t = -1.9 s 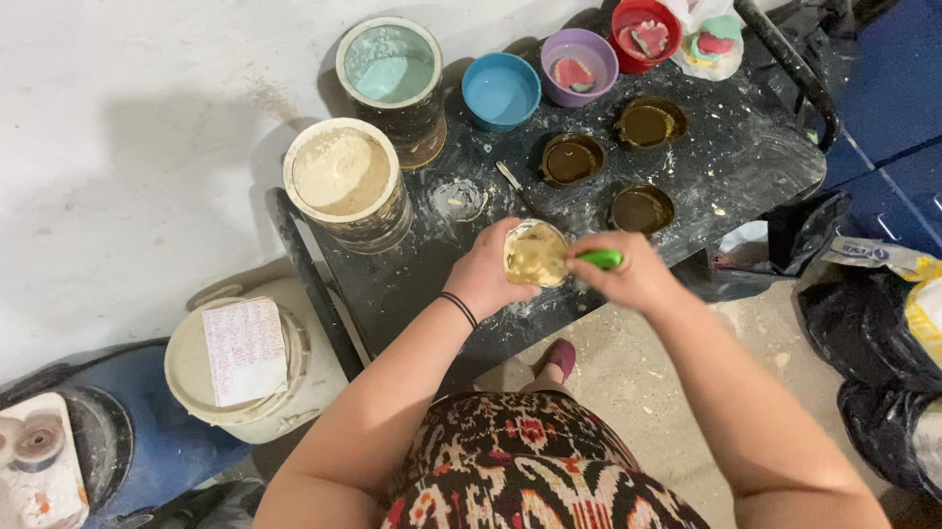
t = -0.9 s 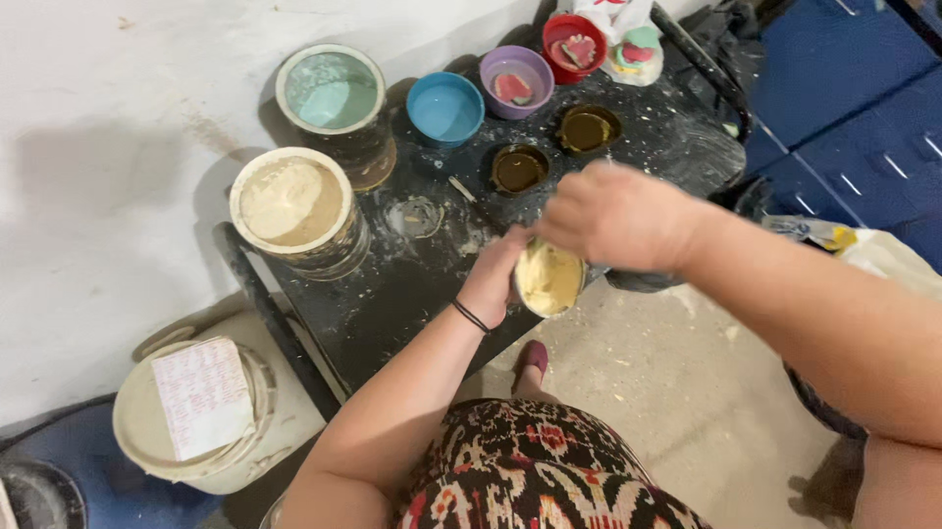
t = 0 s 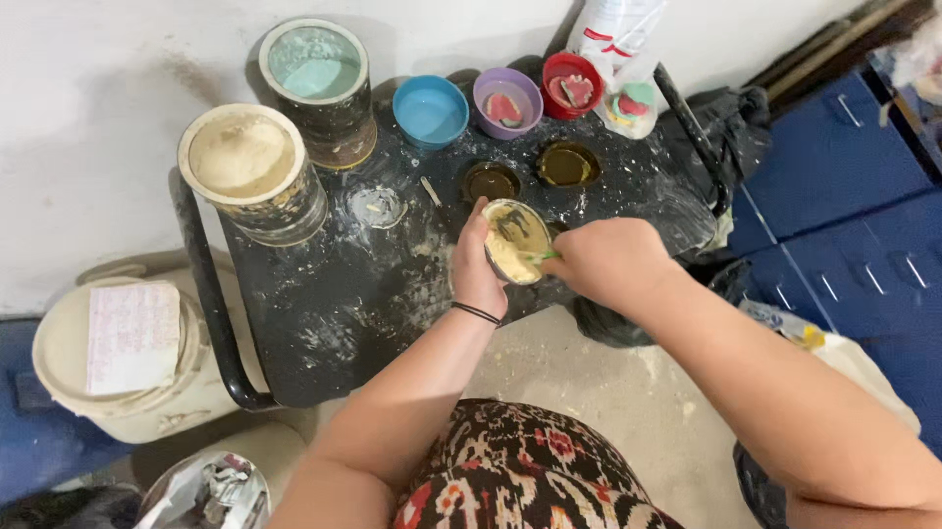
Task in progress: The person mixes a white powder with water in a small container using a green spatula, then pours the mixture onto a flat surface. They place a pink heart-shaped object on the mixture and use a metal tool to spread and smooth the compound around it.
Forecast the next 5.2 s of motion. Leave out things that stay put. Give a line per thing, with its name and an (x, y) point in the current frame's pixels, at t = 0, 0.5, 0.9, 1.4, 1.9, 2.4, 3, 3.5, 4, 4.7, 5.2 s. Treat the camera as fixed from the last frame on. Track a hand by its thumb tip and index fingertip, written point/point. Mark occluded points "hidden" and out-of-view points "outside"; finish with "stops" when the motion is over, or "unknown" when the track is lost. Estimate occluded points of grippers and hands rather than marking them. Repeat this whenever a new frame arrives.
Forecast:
small metal mixing bowl: (515, 242) (523, 251) (518, 237) (504, 226) (515, 222) (513, 214) (518, 218) (510, 216) (541, 220) (542, 213) (566, 234)
green plastic spatula: (545, 254) (551, 259) (538, 236) (538, 221) (538, 191) (529, 197) (533, 189) (526, 219) (585, 227) (615, 231) (579, 178)
left hand: (480, 216)/(481, 198) (483, 226)/(498, 212) (485, 208)/(503, 215) (468, 189)/(492, 202) (485, 181)/(510, 198) (485, 174)/(503, 188) (490, 177)/(508, 192) (482, 175)/(500, 192) (513, 177)/(533, 188) (507, 179)/(523, 184) (553, 183)/(558, 202)
right hand: (545, 257)/(573, 264) (567, 255)/(579, 257) (555, 231)/(568, 234) (555, 231)/(573, 237) (550, 196)/(570, 197) (545, 200)/(553, 206) (546, 192)/(561, 196) (536, 226)/(550, 229) (594, 235)/(582, 224) (627, 229)/(637, 253) (599, 159)/(585, 156)

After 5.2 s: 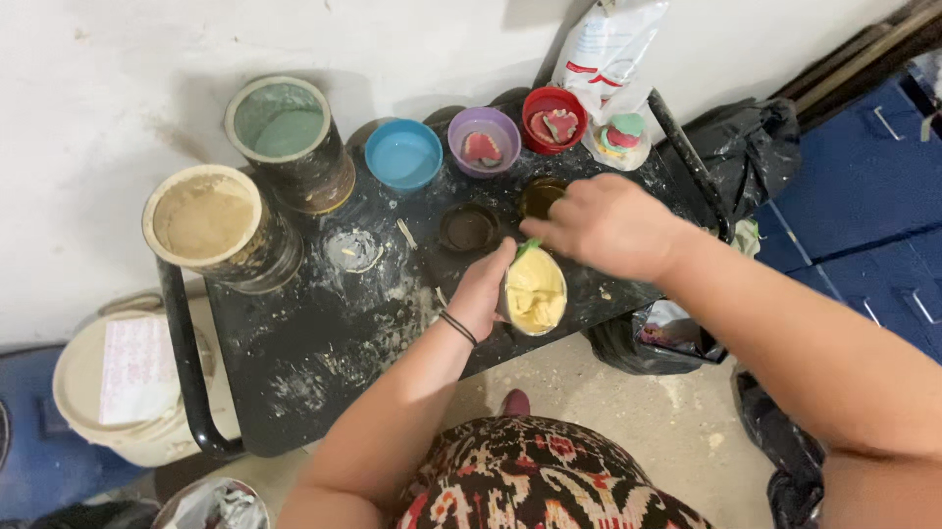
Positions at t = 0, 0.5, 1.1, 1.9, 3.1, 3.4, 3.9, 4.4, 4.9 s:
small metal mixing bowl: (534, 289) (522, 266) (503, 252) (506, 256) (474, 251) (490, 257) (501, 251) (506, 246) (457, 237)
green plastic spatula: (530, 244) (543, 225) (515, 257) (531, 288) (559, 292) (566, 277) (528, 282) (558, 273) (551, 290)
left hand: (516, 240)/(529, 254) (505, 239)/(510, 227) (469, 222)/(490, 208) (483, 226)/(487, 214) (432, 227)/(452, 220) (462, 231)/(476, 216) (473, 225)/(483, 210) (466, 226)/(486, 216) (411, 224)/(439, 217)
right hand: (551, 224)/(534, 222) (579, 213)/(563, 211) (539, 250)/(527, 245) (538, 295)/(548, 292) (573, 308)/(573, 293) (579, 294)/(576, 272) (533, 298)/(536, 288) (565, 286)/(559, 275) (566, 301)/(561, 287)

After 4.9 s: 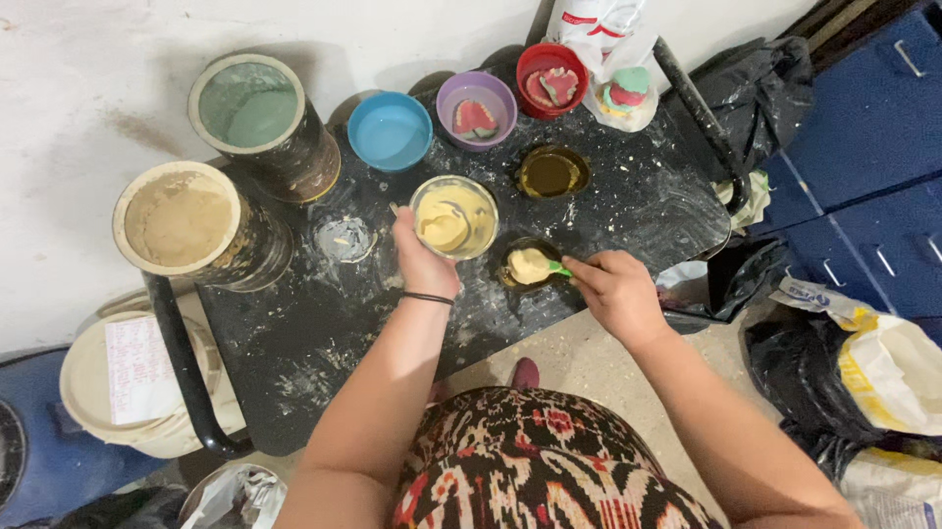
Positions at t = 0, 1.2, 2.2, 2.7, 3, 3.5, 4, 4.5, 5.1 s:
small metal mixing bowl: (453, 217) (516, 242) (543, 257) (526, 227) (528, 228) (516, 223) (449, 224) (454, 236) (463, 233)
green plastic spatula: (556, 267) (563, 259) (547, 221) (556, 213) (554, 229) (529, 268) (566, 260) (559, 264) (559, 260)
left hand: (402, 208)/(432, 197) (491, 207)/(508, 204) (519, 225)/(529, 214) (511, 215)/(517, 168) (516, 207)/(517, 177) (485, 201)/(495, 176) (393, 215)/(419, 193) (394, 223)/(423, 196) (404, 221)/(435, 191)
right hand: (574, 278)/(567, 263) (576, 269)/(572, 256) (584, 210)/(572, 206) (595, 243)/(576, 210) (602, 235)/(579, 214) (535, 284)/(523, 285) (581, 269)/(573, 254) (588, 274)/(569, 263) (586, 267)/(563, 258)

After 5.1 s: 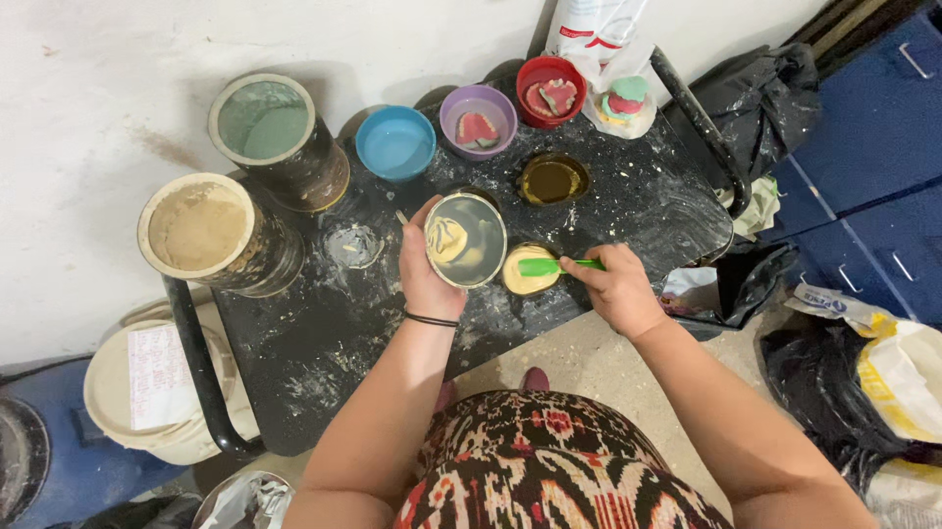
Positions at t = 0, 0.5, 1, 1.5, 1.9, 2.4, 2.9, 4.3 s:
small metal mixing bowl: (464, 240) (469, 242) (469, 240) (470, 239) (484, 246) (491, 255) (502, 241) (478, 250)
green plastic spatula: (559, 266) (569, 264) (572, 272) (585, 256) (569, 263) (579, 273) (522, 298) (516, 260)
left hand: (407, 228)/(437, 200) (413, 227)/(445, 201) (412, 227)/(446, 200) (437, 221)/(444, 206) (449, 218)/(468, 218) (468, 227)/(480, 208) (493, 237)/(493, 198) (443, 234)/(463, 219)
right hand: (586, 273)/(564, 264) (595, 275)/(576, 262) (601, 278)/(586, 267) (612, 273)/(600, 257) (598, 277)/(581, 261) (594, 281)/(588, 270) (529, 316)/(518, 309) (549, 272)/(535, 256)

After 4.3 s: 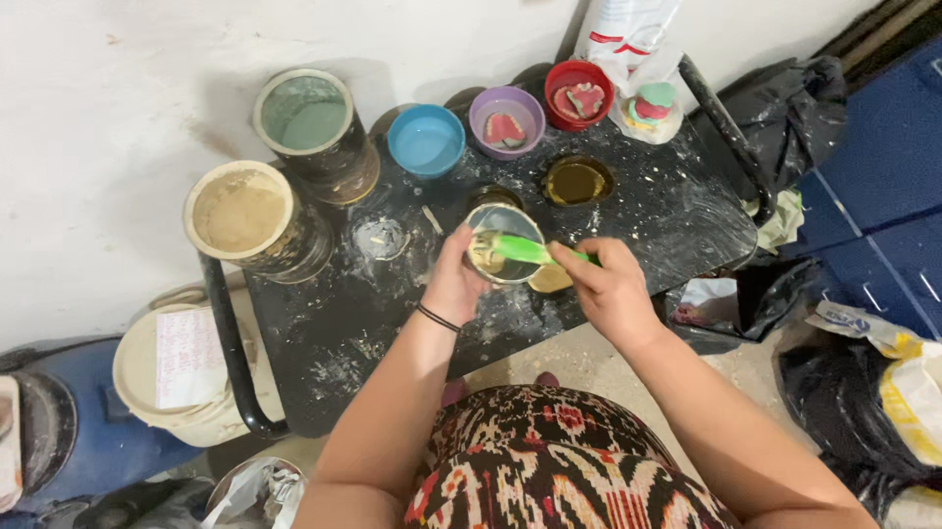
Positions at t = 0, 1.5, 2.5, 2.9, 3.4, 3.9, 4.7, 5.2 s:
small metal mixing bowl: (503, 244) (416, 255) stops
green plastic spatula: (542, 254) (410, 246) stops
pink denture model on green base: (503, 129) (503, 129) (492, 119) (509, 78) (505, 83) (571, 111) (683, 310) (550, 279)
left hand: (471, 225)/(490, 214) (407, 313)/(390, 278) (438, 330)/(448, 308) (440, 336)/(451, 313) (409, 352)/(425, 327) (393, 358)/(413, 341) (558, 304)/(546, 224) (532, 319)/(537, 234)
right hand: (574, 267)/(560, 251) (455, 212)/(447, 190) (502, 116)/(493, 112) (520, 84)/(511, 64) (514, 97)/(520, 69) (573, 118)/(578, 112) (683, 314)/(693, 300) (555, 276)/(552, 266)

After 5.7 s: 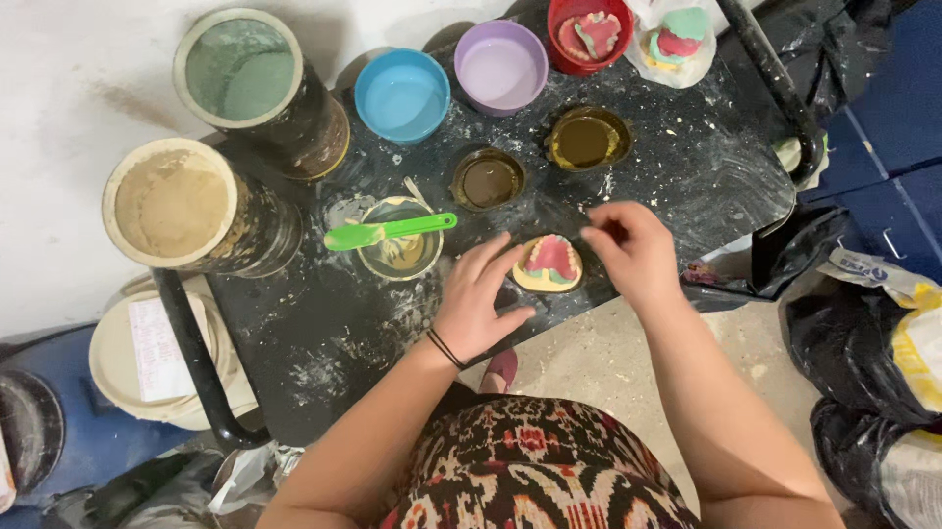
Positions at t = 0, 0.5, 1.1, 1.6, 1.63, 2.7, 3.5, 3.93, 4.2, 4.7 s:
green plastic spatula: (391, 229) (391, 229) (391, 229) (391, 229) (391, 229) (391, 229) (391, 229) (385, 206) (378, 194) (365, 209)
metal knife with dark handle: (440, 237) (440, 237) (440, 237) (440, 237) (440, 237) (440, 237) (440, 237) (438, 219) (502, 215) (596, 317)
left hand: (533, 315)/(521, 248) (542, 313)/(535, 256) (540, 309)/(537, 257) (540, 310)/(536, 255) (541, 312)/(535, 256) (540, 314)/(536, 259) (446, 298)/(395, 187) (398, 261)/(367, 155) (398, 254)/(363, 154) (515, 340)/(518, 296)
right hand: (583, 231)/(591, 217) (577, 268)/(575, 251) (575, 270)/(575, 251) (575, 269)/(573, 251) (575, 269)/(573, 251) (570, 272)/(574, 250) (480, 268)/(480, 255) (448, 252)/(453, 236) (513, 268)/(510, 222) (594, 326)/(598, 311)

